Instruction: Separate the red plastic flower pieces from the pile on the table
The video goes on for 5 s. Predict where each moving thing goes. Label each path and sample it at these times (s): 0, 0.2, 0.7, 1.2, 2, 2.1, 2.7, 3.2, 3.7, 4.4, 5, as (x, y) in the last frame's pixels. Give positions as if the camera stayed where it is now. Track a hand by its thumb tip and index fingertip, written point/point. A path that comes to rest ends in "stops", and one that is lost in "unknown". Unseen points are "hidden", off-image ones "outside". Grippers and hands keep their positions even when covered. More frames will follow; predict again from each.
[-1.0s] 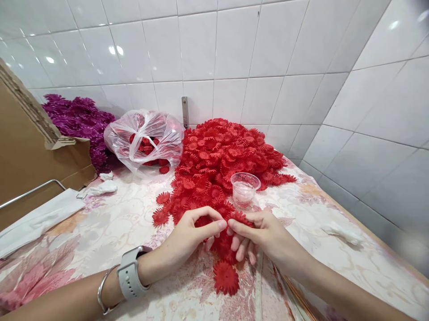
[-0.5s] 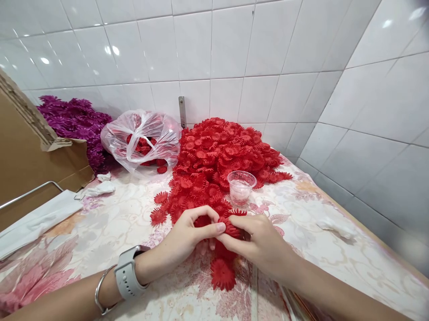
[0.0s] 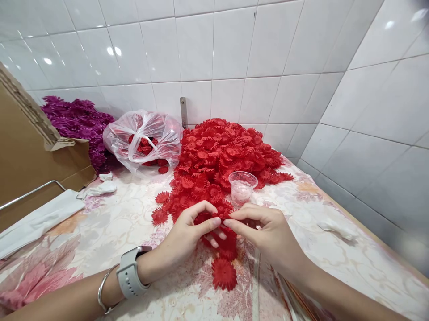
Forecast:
small clump of red plastic flower pieces: (224, 219) (221, 216) (223, 213) (212, 210) (225, 212) (226, 214) (243, 202) hidden hidden hidden hidden
left hand: (225, 220)/(219, 221) (222, 219)/(217, 222) (219, 216)/(209, 220) (214, 208)/(205, 213) (223, 221)/(219, 217) (225, 222)/(219, 220) (210, 201)/(207, 200) (205, 200)/(206, 190) (212, 206)/(216, 206) (223, 219)/(204, 236) (233, 235)/(217, 241)
right hand: (227, 221)/(226, 229) (223, 222)/(223, 222) (231, 211)/(236, 218) (237, 195)/(230, 202) (226, 215)/(229, 222) (226, 218)/(235, 224) (235, 200)/(234, 201) (240, 203)/(231, 196) (243, 206)/(235, 201) (226, 223)/(223, 226) (222, 238)/(219, 234)

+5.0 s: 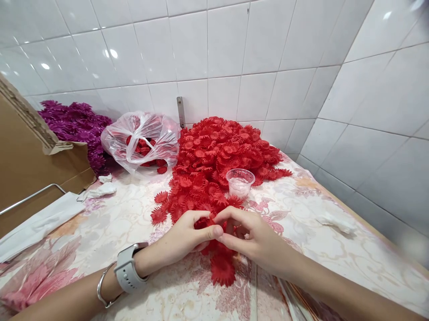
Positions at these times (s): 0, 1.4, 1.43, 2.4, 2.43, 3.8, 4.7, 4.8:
stack of red plastic flower pieces: (212, 223) (209, 221) (209, 221) (212, 221) (212, 221) (210, 221) (206, 212) (205, 212)
left hand: (229, 232)/(214, 239) (218, 212)/(217, 234) (218, 213)/(214, 238) (227, 218)/(228, 239) (227, 217)/(228, 236) (221, 212)/(227, 227) (218, 208)/(220, 222) (217, 207)/(215, 229)
right hand: (219, 235)/(216, 231) (229, 212)/(232, 219) (228, 214)/(231, 221) (232, 203)/(234, 213) (235, 200)/(237, 210) (235, 197)/(241, 208) (232, 209)/(245, 216) (232, 210)/(244, 217)

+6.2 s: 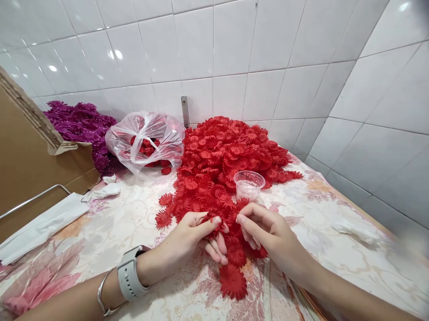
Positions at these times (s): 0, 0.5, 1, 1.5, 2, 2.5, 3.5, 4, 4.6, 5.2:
stack of red plastic flower pieces: (214, 223) (213, 232) (216, 221) (211, 224) (220, 228) (214, 223) (225, 226) (219, 223) (222, 233) (222, 225)
left hand: (227, 219)/(225, 241) (235, 244)/(214, 252) (226, 214)/(230, 230) (225, 218)/(215, 246) (235, 227)/(225, 251) (225, 214)/(223, 235) (236, 224)/(242, 241) (224, 220)/(219, 237) (235, 236)/(229, 251) (231, 221)/(231, 236)
right hand: (238, 216)/(242, 229) (227, 238)/(231, 243) (252, 200)/(255, 209) (242, 214)/(250, 222) (234, 227)/(238, 236) (242, 209)/(261, 225) (239, 216)/(242, 227) (243, 209)/(257, 219) (227, 239)/(231, 239) (243, 208)/(251, 216)

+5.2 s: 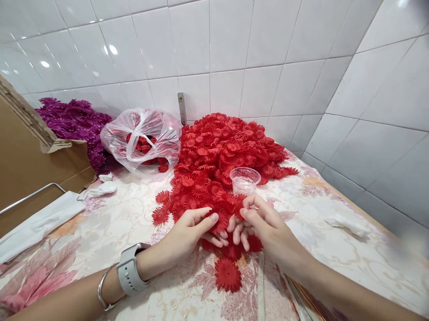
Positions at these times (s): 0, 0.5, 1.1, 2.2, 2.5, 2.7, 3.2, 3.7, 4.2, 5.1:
stack of red plastic flower pieces: (217, 220) (214, 221) (217, 228) (218, 226) (216, 231) (217, 224) (229, 221) (230, 219) (239, 226) (231, 220)
left hand: (226, 216)/(226, 231) (221, 217)/(205, 237) (226, 232)/(214, 244) (225, 222)/(214, 241) (223, 226)/(204, 247) (224, 222)/(205, 243) (225, 227)/(222, 242) (221, 219)/(220, 220) (232, 233)/(232, 231) (220, 212)/(212, 218)
right hand: (238, 204)/(246, 212) (237, 211)/(245, 220) (230, 229)/(232, 237) (243, 208)/(251, 212) (226, 235)/(227, 238) (225, 226)/(226, 224) (225, 221)/(223, 226) (225, 217)/(228, 231) (223, 221)/(247, 240) (224, 212)/(233, 236)

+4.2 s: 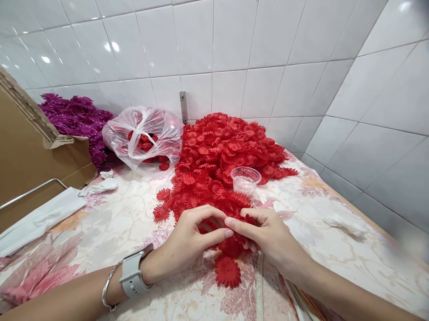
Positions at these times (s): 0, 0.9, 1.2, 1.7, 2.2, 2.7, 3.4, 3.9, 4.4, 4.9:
stack of red plastic flower pieces: (239, 223) (232, 218) (233, 210) (234, 210) (236, 218) (239, 222) (241, 228) (237, 212) (246, 206) (234, 215)
left hand: (232, 230)/(232, 228) (221, 210)/(213, 215) (218, 208)/(208, 213) (190, 199)/(203, 189) (209, 210)/(218, 208) (227, 229)/(229, 227) (236, 239)/(236, 234) (221, 208)/(216, 214) (216, 205)/(213, 213) (214, 211)/(219, 201)
right hand: (224, 218)/(247, 237) (225, 209)/(234, 233) (230, 205)/(232, 222) (230, 211)/(234, 225) (227, 212)/(230, 229) (224, 219)/(231, 235) (222, 231)/(241, 243) (229, 208)/(229, 228) (237, 202)/(235, 216) (227, 211)/(232, 229)

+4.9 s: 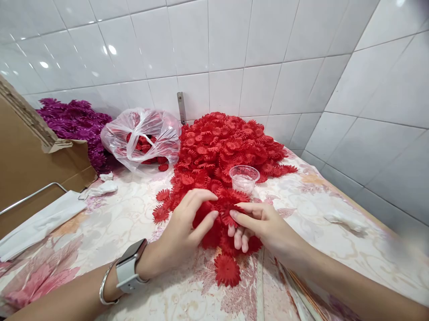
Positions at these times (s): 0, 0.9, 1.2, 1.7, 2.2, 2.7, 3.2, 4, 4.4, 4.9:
stack of red plastic flower pieces: (232, 214) (236, 224) (229, 223) (225, 220) (226, 224) (224, 219) (228, 211) (234, 199) (237, 204) (238, 211)
left hand: (212, 210)/(217, 201) (230, 228)/(230, 230) (223, 222)/(221, 228) (225, 221)/(220, 223) (225, 226)/(221, 232) (225, 218)/(218, 222) (220, 208)/(213, 215) (194, 190)/(196, 189) (188, 189)/(198, 182) (222, 214)/(222, 212)
right hand: (225, 211)/(231, 228) (222, 221)/(233, 240) (219, 225)/(228, 241) (223, 222)/(224, 237) (225, 229)/(231, 247) (224, 218)/(227, 238) (227, 213)/(225, 229) (234, 200)/(232, 206) (231, 200)/(230, 207) (225, 209)/(232, 218)

